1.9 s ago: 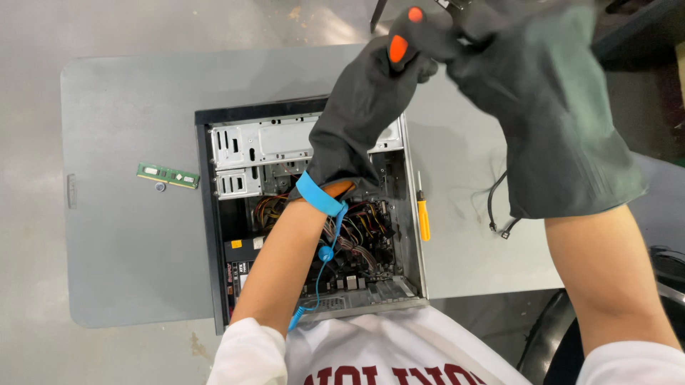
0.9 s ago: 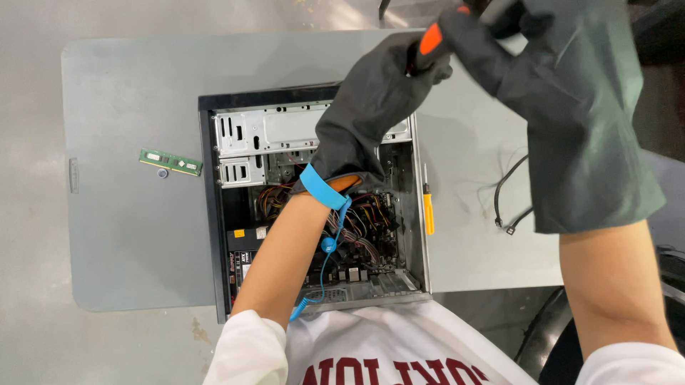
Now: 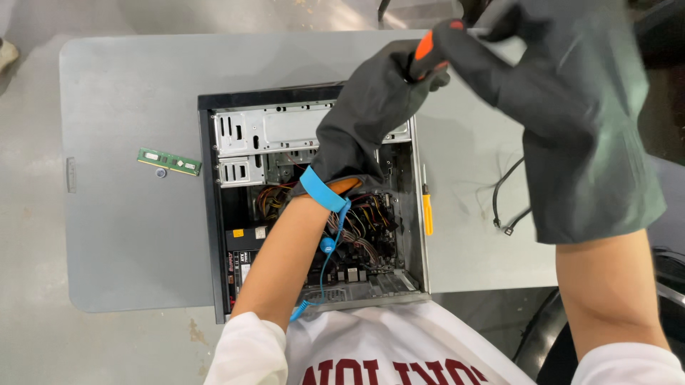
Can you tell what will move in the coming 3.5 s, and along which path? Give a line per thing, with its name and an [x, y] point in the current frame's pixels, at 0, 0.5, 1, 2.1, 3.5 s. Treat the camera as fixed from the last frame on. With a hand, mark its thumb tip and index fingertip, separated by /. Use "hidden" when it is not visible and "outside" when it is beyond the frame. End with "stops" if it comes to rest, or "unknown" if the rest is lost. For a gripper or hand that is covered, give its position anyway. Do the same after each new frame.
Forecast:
black and orange screwdriver: [430, 49] [456, 40] [504, 184] hidden hidden
left hand: [396, 100]/[390, 71] [346, 172]/[345, 151] [151, 264]/[155, 225] [63, 290]/[66, 271] [225, 245]/[221, 226]
right hand: [520, 31]/[515, 33] [435, 60]/[465, 24] [508, 196]/[524, 170] [421, 286]/[428, 257] [388, 231]/[394, 242]

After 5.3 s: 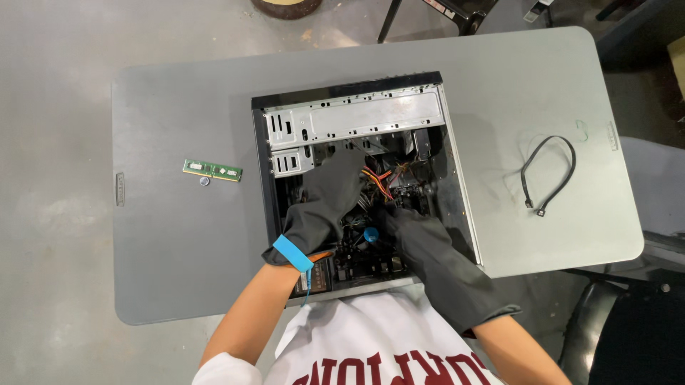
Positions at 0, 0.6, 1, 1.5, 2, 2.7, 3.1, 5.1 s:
bundle of multicolored power cables: [372, 180] [340, 212] [343, 215] [356, 205] [351, 201] [351, 202] [367, 189] [356, 178]
left hand: [356, 176]/[360, 169] [320, 203]/[339, 198] [341, 191]/[356, 199] [334, 213]/[349, 203] [358, 189]/[350, 178] [343, 195]/[351, 181] [353, 203]/[350, 200] [332, 157]/[347, 157]
right hand: [410, 222]/[412, 216] [414, 216]/[425, 220] [383, 238]/[377, 215] [398, 225]/[393, 217] [379, 237]/[379, 231] [383, 212]/[378, 217] [392, 200]/[385, 207] [382, 230]/[389, 232]

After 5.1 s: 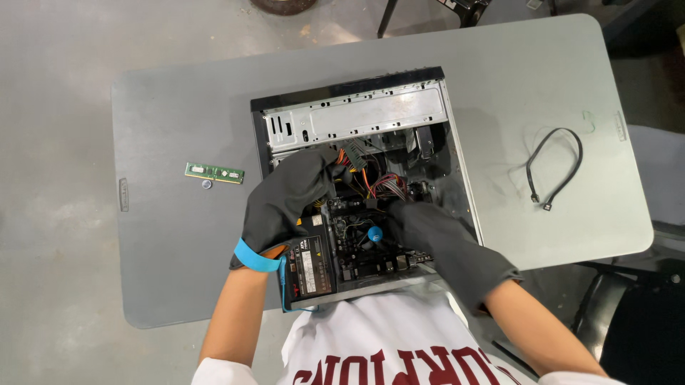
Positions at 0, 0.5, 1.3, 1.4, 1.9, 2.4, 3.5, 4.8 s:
bundle of multicolored power cables: [360, 174] [364, 173] [364, 177] [366, 179] [375, 179] [361, 181] [356, 177] [359, 168]
left hand: [335, 153]/[350, 154] [341, 157]/[349, 168] [355, 195]/[357, 187] [358, 200]/[359, 193] [363, 200]/[372, 177] [378, 245]/[383, 248] [290, 262]/[282, 233] [269, 252]/[259, 237]
right hand: [387, 225]/[394, 227] [410, 227]/[407, 223] [366, 251]/[358, 230] [366, 250]/[361, 232] [347, 260]/[346, 251] [378, 231]/[368, 240] [371, 246]/[356, 234] [364, 238]/[363, 250]

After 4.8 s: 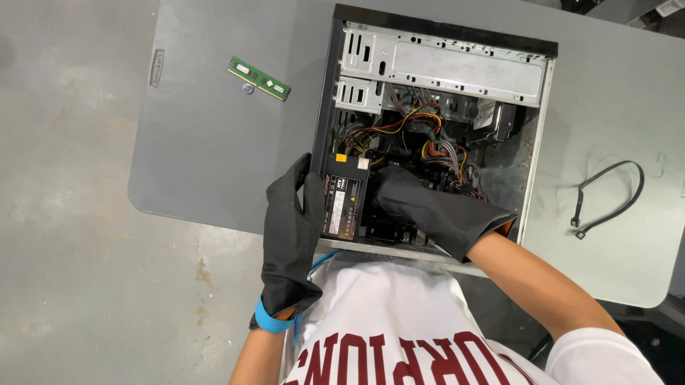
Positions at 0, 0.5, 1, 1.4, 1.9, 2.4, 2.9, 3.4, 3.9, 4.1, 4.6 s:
bundle of multicolored power cables: [415, 130] [415, 130] [415, 130] [415, 130] [415, 130] [415, 130] [445, 143] [417, 145] [410, 139] [409, 145] [420, 137]
left hand: [316, 181]/[306, 163] [315, 183]/[304, 164] [316, 182]/[304, 164] [313, 181]/[301, 164] [318, 182]/[307, 163] [323, 189]/[315, 166] [474, 151]/[441, 165] [436, 128]/[445, 132] [423, 148]/[435, 145] [425, 156]/[426, 148] [448, 148]/[440, 144]
right hand: [398, 202]/[393, 214] [433, 241]/[436, 255] [441, 244]/[447, 254] [415, 212]/[418, 218] [428, 202]/[427, 207] [421, 160]/[423, 166] [454, 197]/[464, 172] [445, 195]/[450, 179] [491, 165]/[463, 157] [463, 183]/[456, 168] [421, 196]/[422, 191]

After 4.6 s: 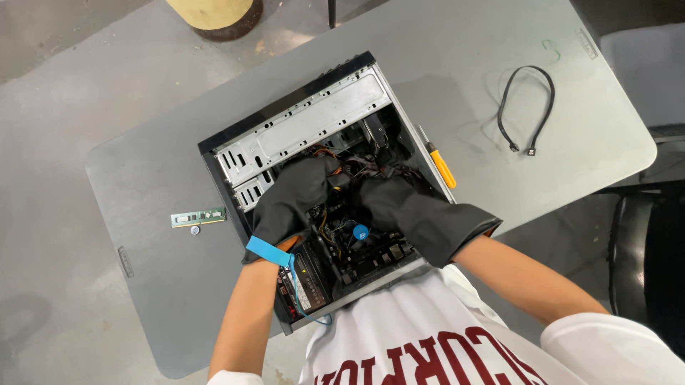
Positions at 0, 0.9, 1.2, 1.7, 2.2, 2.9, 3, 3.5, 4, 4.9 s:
bundle of multicolored power cables: [342, 171] [338, 174] [341, 172] [340, 169] [343, 169] [341, 167] [342, 167] [346, 167] [345, 169] [330, 157]
left hand: [339, 185]/[332, 186] [322, 225]/[320, 216] [322, 223]/[321, 215] [301, 258]/[300, 253] [304, 275]/[304, 273] [322, 217]/[323, 215] [324, 212]/[324, 210] [332, 193]/[333, 192] [305, 220]/[323, 206] [283, 245]/[298, 250]
right hand: [366, 221]/[367, 215] [359, 235]/[343, 220] [350, 223]/[348, 215] [349, 197]/[345, 192] [354, 206]/[345, 200] [349, 201]/[343, 199] [347, 206]/[346, 202] [331, 234]/[335, 230] [343, 249]/[349, 250] [345, 185]/[351, 161]

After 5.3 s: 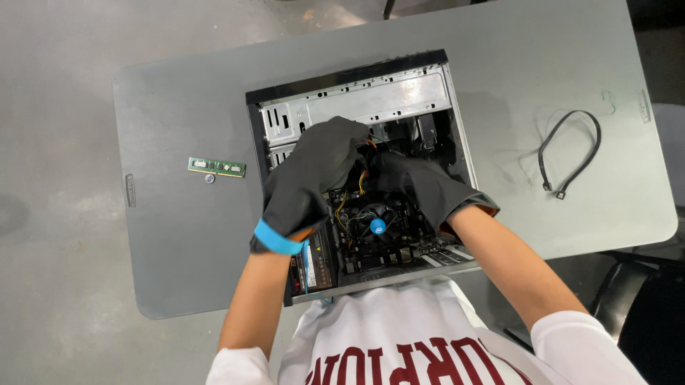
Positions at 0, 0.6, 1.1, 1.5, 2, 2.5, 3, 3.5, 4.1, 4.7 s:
left hand: [335, 165]/[344, 158] [325, 182]/[335, 181] [294, 195]/[299, 196] [335, 211]/[336, 210] [338, 234]/[332, 228] [337, 236]/[332, 232] [341, 236]/[344, 230] [346, 217]/[336, 230] [371, 207]/[364, 187] [358, 225]/[356, 208]
right hand: [366, 190]/[371, 180] [353, 179]/[357, 170] [355, 189]/[353, 182] [358, 188]/[356, 180] [361, 195]/[351, 185] [358, 198]/[354, 189] [357, 199]/[362, 189] [367, 197]/[364, 191] [400, 193]/[396, 180] [500, 194]/[497, 181]

